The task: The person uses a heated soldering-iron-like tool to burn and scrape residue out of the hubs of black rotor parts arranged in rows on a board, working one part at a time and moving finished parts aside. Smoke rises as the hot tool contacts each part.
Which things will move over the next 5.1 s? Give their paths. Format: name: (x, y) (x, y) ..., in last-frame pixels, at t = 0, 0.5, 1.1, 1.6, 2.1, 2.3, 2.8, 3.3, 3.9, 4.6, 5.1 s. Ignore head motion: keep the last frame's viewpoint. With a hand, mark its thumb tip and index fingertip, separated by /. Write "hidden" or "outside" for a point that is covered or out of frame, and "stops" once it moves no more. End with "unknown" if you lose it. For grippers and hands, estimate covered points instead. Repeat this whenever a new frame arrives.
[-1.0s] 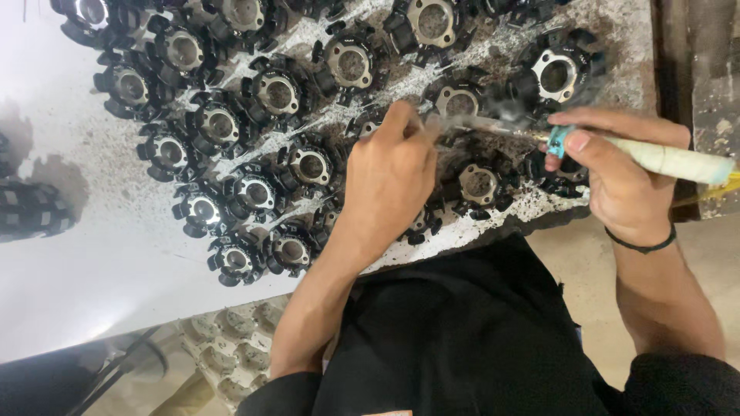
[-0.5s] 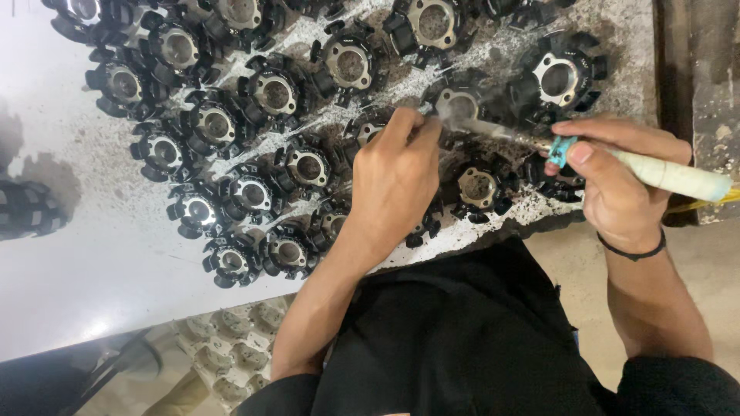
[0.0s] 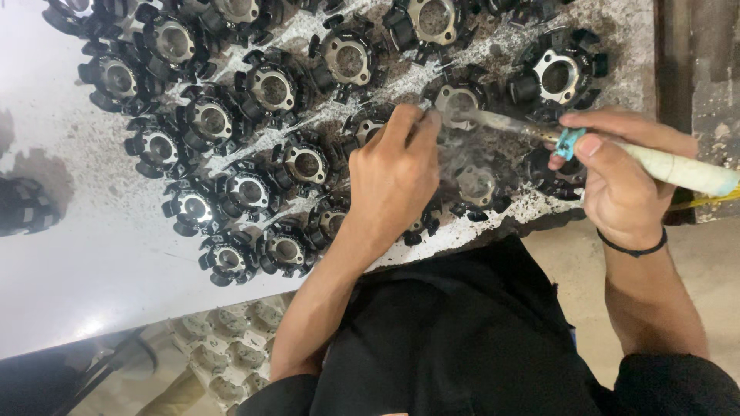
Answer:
soldering iron with cream handle and teal collar: (613, 153) (667, 90) (585, 59) (593, 38) (594, 42) (590, 43) (616, 24) outside outside outside outside
thin solder wire: (335, 185) (272, 224) (293, 127) (299, 124) (304, 122) (304, 122) (304, 120) (300, 166) (309, 171) (312, 200) (312, 196)
left hand: (424, 139)/(432, 119) (398, 149)/(419, 122) (390, 58)/(401, 38) (399, 37)/(408, 35) (402, 44)/(409, 32) (400, 44)/(407, 33) (402, 29)/(403, 17) outside outside outside outside
right hand: (585, 140)/(572, 127) (633, 75)/(612, 65) (554, 44)/(546, 32) (566, 23)/(546, 24) (569, 26)/(551, 24) (567, 24)/(552, 20) (589, 5)/(570, 1) outside outside outside outside

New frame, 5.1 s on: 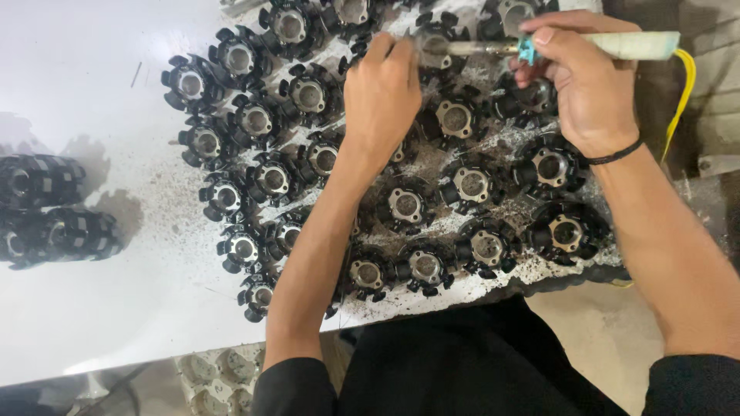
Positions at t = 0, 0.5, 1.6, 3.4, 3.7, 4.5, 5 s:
soldering iron with cream handle and teal collar: (567, 47) outside outside outside (599, 2) outside outside
thin solder wire: (346, 248) (331, 185) (345, 182) (349, 184) (362, 179) stops
left hand: (415, 52)/(414, 45) outside outside outside outside outside outside
right hand: (553, 33)/(538, 29) outside outside outside outside outside outside

